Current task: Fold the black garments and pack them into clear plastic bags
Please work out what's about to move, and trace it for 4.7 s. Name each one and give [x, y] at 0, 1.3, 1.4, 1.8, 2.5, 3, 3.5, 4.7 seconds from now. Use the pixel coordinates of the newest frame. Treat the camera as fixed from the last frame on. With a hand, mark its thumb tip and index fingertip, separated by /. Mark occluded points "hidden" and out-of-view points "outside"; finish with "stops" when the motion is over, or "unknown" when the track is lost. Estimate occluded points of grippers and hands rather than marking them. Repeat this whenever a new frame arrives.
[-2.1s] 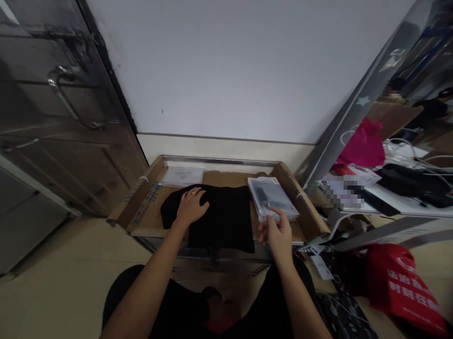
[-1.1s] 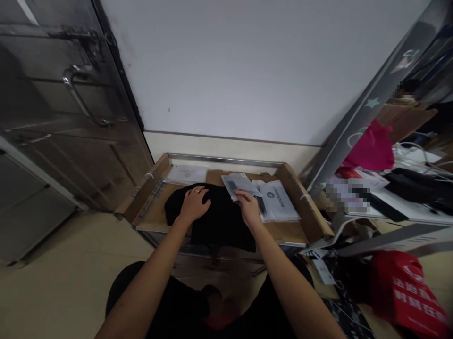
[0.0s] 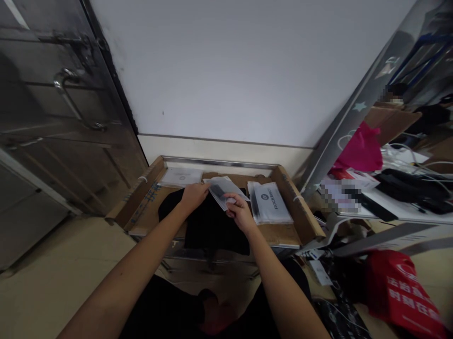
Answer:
clear plastic bag with white insert: [224, 191] [231, 192] [231, 192] [226, 191] [242, 179] [218, 190] [181, 175] [182, 178]
left hand: [207, 189]/[208, 188] [217, 197]/[221, 191] [216, 198]/[220, 192] [212, 204]/[219, 201] [225, 212]/[225, 205] [214, 199]/[212, 198] [177, 180]/[170, 174] [194, 190]/[192, 188]
right hand: [227, 205]/[225, 198] [234, 201]/[230, 194] [235, 198]/[231, 193] [235, 194]/[235, 189] [257, 188]/[260, 176] [235, 198]/[237, 186] [241, 215]/[235, 215] [238, 215]/[233, 214]

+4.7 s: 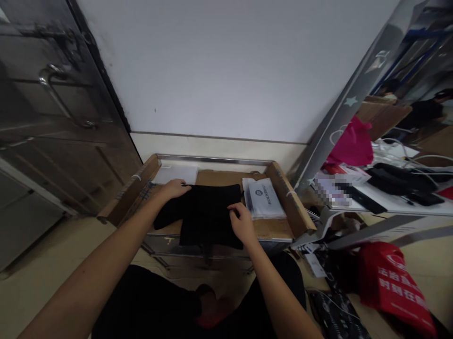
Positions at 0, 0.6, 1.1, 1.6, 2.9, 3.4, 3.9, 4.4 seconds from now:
left hand: [189, 187]/[187, 186] [190, 185]/[189, 186] [196, 207]/[199, 196] [197, 206]/[200, 196] [197, 194]/[197, 189] [225, 217]/[229, 207] [219, 199]/[222, 194] [190, 198]/[189, 204]
right hand: [232, 211]/[227, 210] [234, 217]/[228, 214] [242, 229]/[227, 211] [241, 227]/[229, 209] [238, 225]/[229, 210] [235, 216]/[231, 206] [229, 215]/[235, 200] [244, 204]/[245, 199]

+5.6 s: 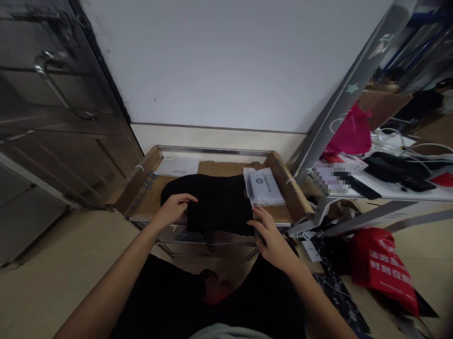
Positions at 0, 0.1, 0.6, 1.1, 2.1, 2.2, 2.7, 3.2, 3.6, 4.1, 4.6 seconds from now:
left hand: [187, 206]/[197, 203] [189, 210]/[197, 202] [195, 183]/[195, 186] [222, 199]/[218, 194] [202, 190]/[202, 185] [202, 189]/[201, 185] [174, 181]/[173, 182] [174, 184]/[172, 181] [213, 189]/[217, 185] stops
right hand: [264, 238]/[247, 224] [261, 234]/[246, 227] [252, 178]/[247, 176] [232, 187]/[223, 180] [228, 196]/[221, 186] [228, 196]/[222, 186] [229, 196]/[222, 186] [229, 196]/[222, 186] [235, 196]/[228, 184] [258, 200]/[270, 191] [258, 198]/[270, 188]

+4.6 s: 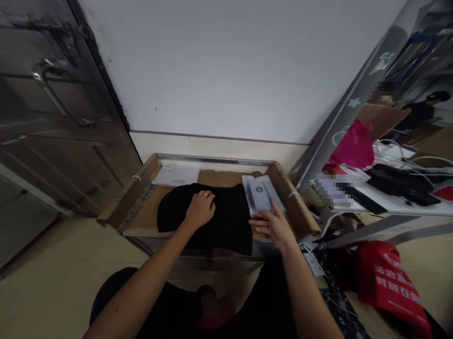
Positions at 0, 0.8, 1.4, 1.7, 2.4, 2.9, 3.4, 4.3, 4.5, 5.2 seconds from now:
clear plastic bag with white insert: [263, 195] [244, 189] [229, 185] [232, 185] [226, 188] [230, 186] [230, 187] [233, 179] [226, 181] [179, 177]
left hand: [213, 203]/[216, 197] [213, 203]/[215, 198] [221, 205]/[223, 202] [223, 203]/[224, 203] [203, 180]/[205, 178] [213, 190]/[219, 186] [215, 193]/[220, 184] [221, 226]/[222, 219] [225, 202]/[221, 204] [184, 176]/[183, 178]

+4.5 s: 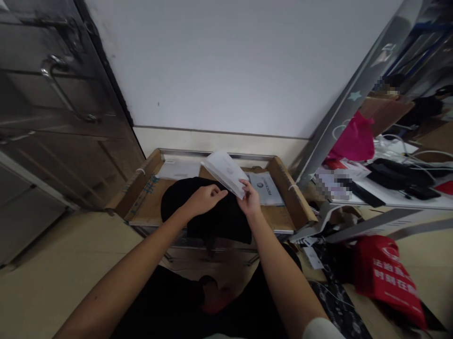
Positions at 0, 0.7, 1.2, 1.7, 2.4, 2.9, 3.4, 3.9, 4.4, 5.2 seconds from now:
clear plastic bag with white insert: [226, 173] [181, 170] stops
left hand: [225, 193]/[222, 196] [186, 169]/[186, 171] [179, 174]/[176, 178] [198, 181]/[192, 178] [196, 187]/[194, 180] [208, 176]/[203, 176] [200, 174]/[199, 172] [195, 183]/[202, 174] [197, 181]/[200, 180] [195, 178]/[198, 177]
right hand: [243, 189]/[241, 181] [248, 182]/[243, 180] [245, 184]/[242, 181] [245, 185]/[242, 181] [245, 186]/[242, 182] [244, 187]/[243, 182] [243, 187]/[242, 182] [242, 187]/[241, 183] [237, 188]/[236, 188] [236, 189]/[234, 188]

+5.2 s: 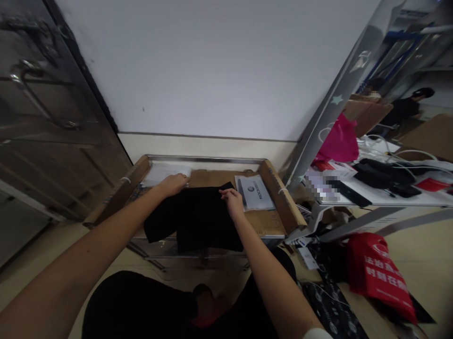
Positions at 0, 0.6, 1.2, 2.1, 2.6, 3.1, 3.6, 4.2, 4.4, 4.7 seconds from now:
left hand: [184, 184]/[188, 183] [183, 185]/[189, 186] [192, 199]/[194, 194] [219, 211]/[221, 208] [198, 176]/[199, 176] [180, 208]/[185, 204] [179, 218]/[182, 210] [174, 231]/[189, 223] [177, 223]/[188, 221] [181, 209]/[187, 208]
right hand: [226, 194]/[224, 194] [226, 193]/[223, 194] [226, 191]/[223, 193] [228, 191]/[224, 192] [218, 204]/[216, 196] [236, 208]/[238, 205] [238, 212]/[238, 203] [249, 246]/[238, 239] [246, 248]/[236, 240] [248, 216]/[244, 215]

